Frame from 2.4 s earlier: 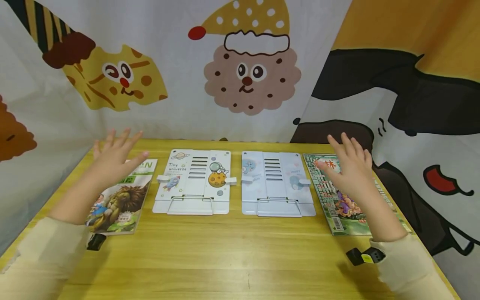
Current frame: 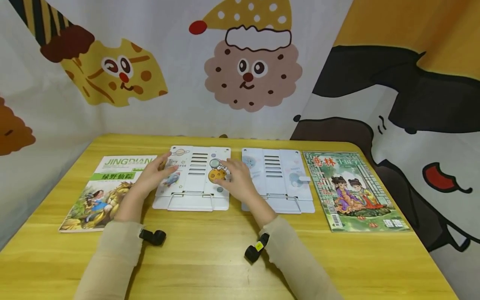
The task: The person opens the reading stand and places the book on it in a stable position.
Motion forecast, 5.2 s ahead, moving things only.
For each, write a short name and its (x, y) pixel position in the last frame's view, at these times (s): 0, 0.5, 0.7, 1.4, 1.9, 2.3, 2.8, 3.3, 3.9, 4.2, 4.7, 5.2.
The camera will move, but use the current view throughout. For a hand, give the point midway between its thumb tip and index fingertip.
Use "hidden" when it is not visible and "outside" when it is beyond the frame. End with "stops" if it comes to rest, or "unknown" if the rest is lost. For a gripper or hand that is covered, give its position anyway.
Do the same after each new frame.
left hand: (174, 158) (176, 182) (174, 189) (172, 198) (172, 200) (172, 202) (168, 170) (171, 157) (172, 160) (171, 162) (167, 154) (160, 147)
right hand: (218, 171) (210, 193) (210, 201) (211, 201) (208, 202) (208, 202) (229, 166) (224, 161) (222, 165) (223, 165) (226, 161) (229, 159)

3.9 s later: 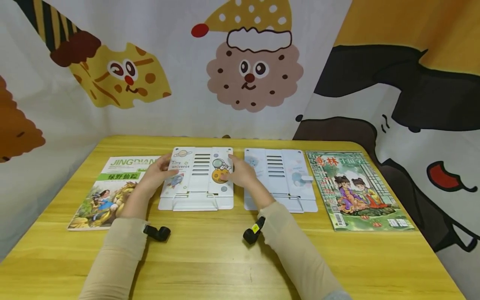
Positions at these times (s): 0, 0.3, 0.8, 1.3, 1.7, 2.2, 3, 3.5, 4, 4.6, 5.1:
white reading stand with space cartoons: (198, 178) (198, 179) (198, 173) (195, 172) (193, 174) (192, 179) (187, 186) (185, 185) (182, 184) (178, 182) (177, 180)
left hand: (176, 160) (175, 162) (171, 155) (164, 148) (161, 146) (158, 147) (165, 143) (175, 137) (176, 139) (170, 133) (166, 130)
right hand: (225, 165) (226, 165) (228, 160) (231, 158) (231, 163) (230, 170) (219, 195) (203, 200) (193, 200) (197, 191) (209, 189)

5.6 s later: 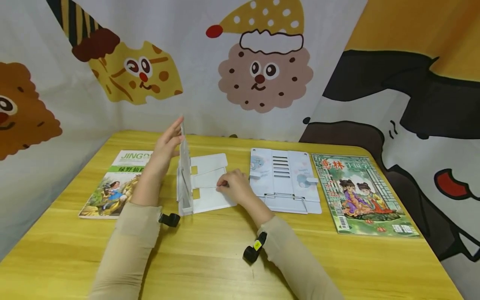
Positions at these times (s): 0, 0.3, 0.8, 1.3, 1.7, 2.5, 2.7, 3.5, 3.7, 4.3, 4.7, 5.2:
white reading stand with space cartoons: (187, 175) (188, 175) (187, 175) (189, 177) (195, 177) (200, 176) (200, 176) (201, 171) (201, 171) (199, 170) (201, 166) (204, 163)
right hand: (217, 189) (218, 188) (217, 184) (215, 186) (214, 187) (214, 186) (218, 180) (207, 181) (204, 177) (222, 164) (232, 152) (239, 140)

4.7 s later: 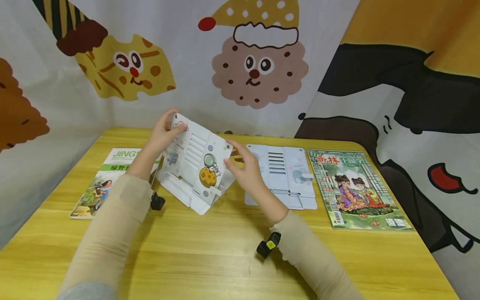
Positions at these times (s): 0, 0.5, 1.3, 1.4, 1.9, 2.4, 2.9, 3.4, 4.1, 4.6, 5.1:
JINGDIAN book with lion cover: (111, 182) (111, 182) (111, 182) (111, 182) (111, 182) (111, 182) (111, 182) (117, 183) (113, 192) (108, 196) (104, 196)
left hand: (183, 117) (175, 121) (175, 121) (174, 121) (156, 132) (125, 154) (96, 170) (96, 176) (90, 177) (90, 182) (79, 184)
right hand: (226, 150) (234, 137) (236, 129) (236, 129) (234, 138) (177, 179) (150, 193) (135, 199) (138, 200) (137, 204) (129, 209)

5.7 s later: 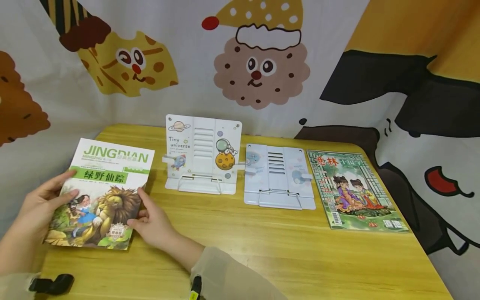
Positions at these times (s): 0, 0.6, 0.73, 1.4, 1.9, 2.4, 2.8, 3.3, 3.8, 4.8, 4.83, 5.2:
JINGDIAN book with lion cover: (103, 193) (121, 168) (129, 157) (173, 120) (196, 114) (202, 118) (203, 119) (208, 122) (207, 127) (202, 142) stops
left hand: (75, 180) (90, 161) (97, 152) (142, 121) (169, 111) (177, 115) (178, 116) (183, 118) (183, 123) (177, 137) stops
right hand: (132, 205) (153, 178) (162, 169) (207, 137) (227, 129) (230, 132) (230, 134) (233, 136) (231, 140) (227, 146) stops

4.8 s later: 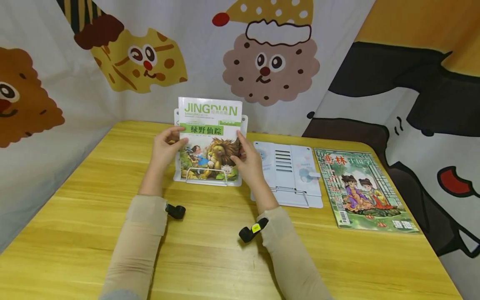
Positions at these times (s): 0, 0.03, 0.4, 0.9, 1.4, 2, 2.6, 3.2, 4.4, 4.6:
left hand: (186, 134) (186, 134) (187, 134) (188, 134) (188, 133) (202, 123) (267, 165) (271, 185) (274, 192) (274, 192)
right hand: (235, 143) (235, 143) (235, 143) (236, 144) (236, 144) (257, 142) (298, 170) (305, 192) (306, 196) (307, 196)

